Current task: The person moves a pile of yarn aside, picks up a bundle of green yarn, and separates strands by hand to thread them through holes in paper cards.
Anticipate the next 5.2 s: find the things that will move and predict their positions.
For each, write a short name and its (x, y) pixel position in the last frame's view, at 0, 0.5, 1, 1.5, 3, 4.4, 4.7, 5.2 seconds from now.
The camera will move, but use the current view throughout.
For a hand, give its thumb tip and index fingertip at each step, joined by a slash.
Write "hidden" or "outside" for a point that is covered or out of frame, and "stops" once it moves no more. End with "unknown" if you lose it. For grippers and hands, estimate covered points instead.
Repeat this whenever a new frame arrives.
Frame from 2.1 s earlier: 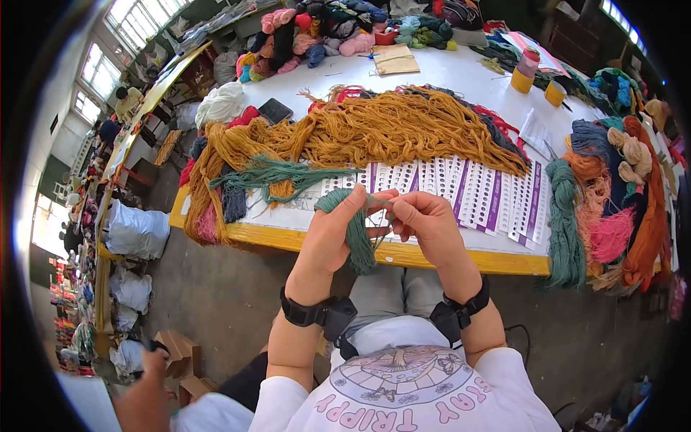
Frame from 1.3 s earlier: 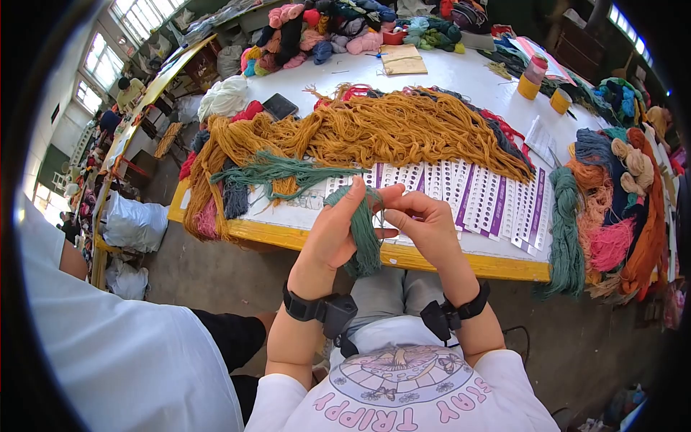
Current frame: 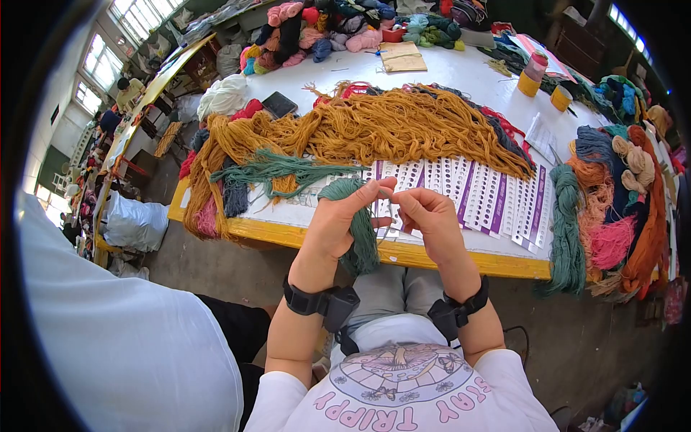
green yarn bundle: (358, 219) (359, 218) (366, 220) (368, 218) (369, 218) (314, 266) (329, 257) (382, 229)
separated green yarn strands: hidden hidden hidden hidden (408, 194) (516, 224) (503, 205) (469, 215)
left hand: (371, 181)/(387, 185) (369, 175)/(388, 187) (357, 170)/(393, 183) (361, 169)/(395, 183) (370, 174)/(392, 181) (198, 249)/(202, 241) (296, 201)/(308, 199) (411, 213)/(424, 221)
right hand: (402, 198)/(394, 202) (395, 199)/(389, 199) (383, 209)/(380, 203) (395, 202)/(390, 205) (399, 198)/(392, 200) (628, 193)/(629, 201) (495, 169)/(494, 156) (423, 229)/(421, 227)

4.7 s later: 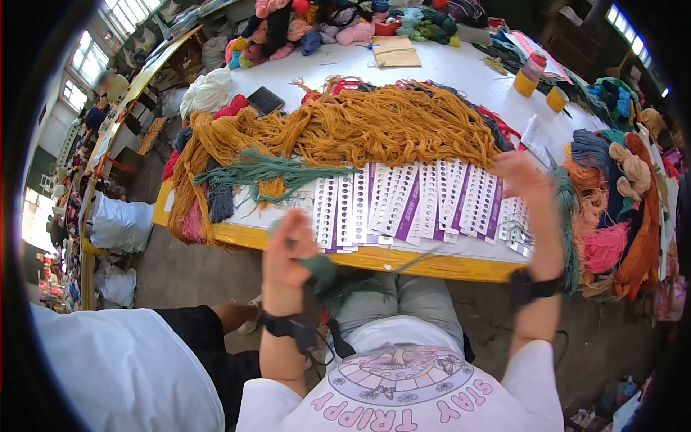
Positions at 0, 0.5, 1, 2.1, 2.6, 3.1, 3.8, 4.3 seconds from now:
green yarn bundle: (324, 274) (382, 247) (383, 251) (386, 242) (390, 246) (396, 251) (394, 248) (378, 236)
separated green yarn strands: (507, 221) (474, 233) (477, 238) (475, 234) stops
left hand: (287, 215)/(300, 213) (414, 232)/(426, 237) (419, 243)/(430, 250) (413, 228)/(426, 230) (406, 223)/(422, 229) (384, 208)/(428, 220) (402, 218)/(430, 223) (405, 225)/(408, 227)
right hand: (502, 184)/(501, 169) (425, 247)/(423, 245) (448, 244)/(443, 248) (436, 243)/(429, 235) (433, 242)/(427, 236) (422, 242)/(417, 235) (428, 239)/(420, 235) (438, 223)/(428, 226)

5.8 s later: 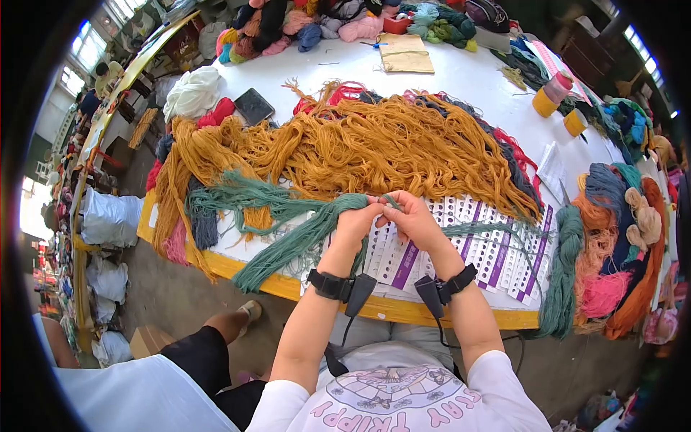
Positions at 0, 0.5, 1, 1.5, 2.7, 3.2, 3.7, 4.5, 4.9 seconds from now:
green yarn bundle: (324, 219) (327, 219) (324, 220) (306, 223) (228, 253) (323, 318) (348, 341) (361, 335) (355, 330)
separated green yarn strands: (459, 229) (459, 228) (456, 228) (446, 220) (313, 202) (313, 202) (313, 202) hidden hidden
left hand: (381, 206)/(380, 208) (375, 206)/(369, 209) (379, 207)/(378, 213) (346, 203)/(341, 204) (194, 184)/(202, 182) (311, 286)/(365, 272) (337, 310)/(386, 302) (355, 307)/(398, 287) (342, 293)/(395, 284)
right hand: (385, 208)/(381, 202) (394, 198)/(393, 201) (387, 211)/(390, 207) (388, 215)/(388, 206) (373, 221)/(389, 189) (344, 311)/(339, 304) (404, 324)/(394, 320) (384, 319)/(377, 312) (411, 302)/(397, 297)

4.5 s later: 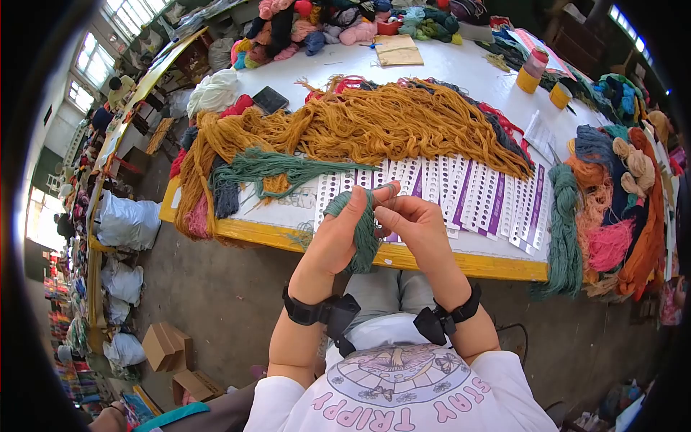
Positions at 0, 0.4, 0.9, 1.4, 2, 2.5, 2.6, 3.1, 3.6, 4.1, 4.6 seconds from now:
green yarn bundle: (362, 227) (356, 224) (360, 224) (367, 223) (363, 225) (366, 224) (366, 224) (363, 223) (364, 223) (364, 209) (373, 220)
separated green yarn strands: hidden hidden (402, 206) (407, 205) (410, 202) (413, 204) (414, 203) (405, 203) (417, 204) (409, 209) (414, 199)
left hand: (353, 184)/(391, 189) (343, 179)/(388, 185) (347, 176)/(391, 191) (360, 174)/(402, 192) (350, 173)/(389, 188) (356, 172)/(399, 192) (355, 172)/(400, 193) (351, 173)/(393, 186) (369, 181)/(391, 183) (393, 191)/(391, 174) (358, 168)/(402, 181)
right hand: (381, 214)/(376, 212) (402, 195)/(391, 194) (383, 216)/(379, 216) (387, 214)/(383, 215) (401, 209)/(396, 206) (393, 217)/(387, 201) (396, 212)/(388, 203) (416, 203)/(408, 203) (427, 195)/(418, 198) (421, 197)/(411, 199) (401, 203)/(396, 204)

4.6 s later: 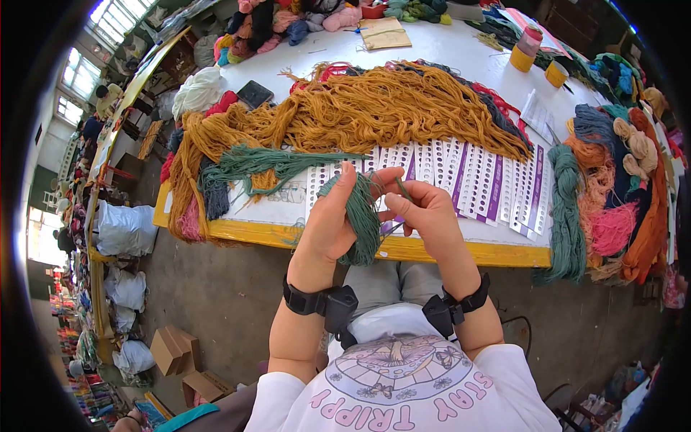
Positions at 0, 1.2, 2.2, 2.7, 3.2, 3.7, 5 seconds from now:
green yarn bundle: (361, 216) (363, 217) (362, 221) (361, 218) (359, 218) (359, 218) (331, 174)
separated green yarn strands: (404, 191) (408, 193) (409, 196) (400, 200) (397, 199) (396, 199) (466, 168)
left hand: (340, 162)/(390, 171) (380, 190)/(387, 189) (374, 188)/(384, 192) (374, 187)/(384, 192) (368, 186)/(378, 193) (372, 189)/(379, 191) (388, 147)/(391, 152)
right hand: (390, 196)/(385, 197) (395, 200)/(392, 197) (398, 199)/(395, 200) (381, 211)/(384, 209) (385, 216)/(378, 202) (381, 208)/(384, 212) (409, 130)/(388, 146)

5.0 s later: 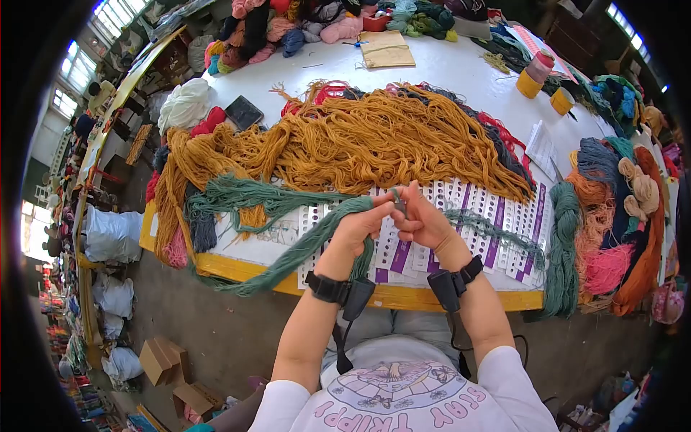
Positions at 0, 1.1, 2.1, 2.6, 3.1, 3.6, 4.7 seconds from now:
green yarn bundle: (326, 227) (335, 210) (341, 205) (246, 242) (342, 288) (362, 323) (361, 317)
separated green yarn strands: (470, 221) (465, 218) (461, 219) (322, 198) (319, 213) stops
left hand: (389, 200)/(392, 202) (381, 196)/(384, 199) (382, 201)/(382, 202) (220, 179)/(225, 182) (336, 252)/(378, 244) (357, 284)/(396, 288) (351, 279)/(397, 274)
right hand: (413, 182)/(390, 198) (398, 198)/(398, 192) (391, 190)/(396, 197) (384, 212)/(396, 186) (364, 282)/(360, 276) (417, 300)/(406, 300) (399, 298)/(389, 294)

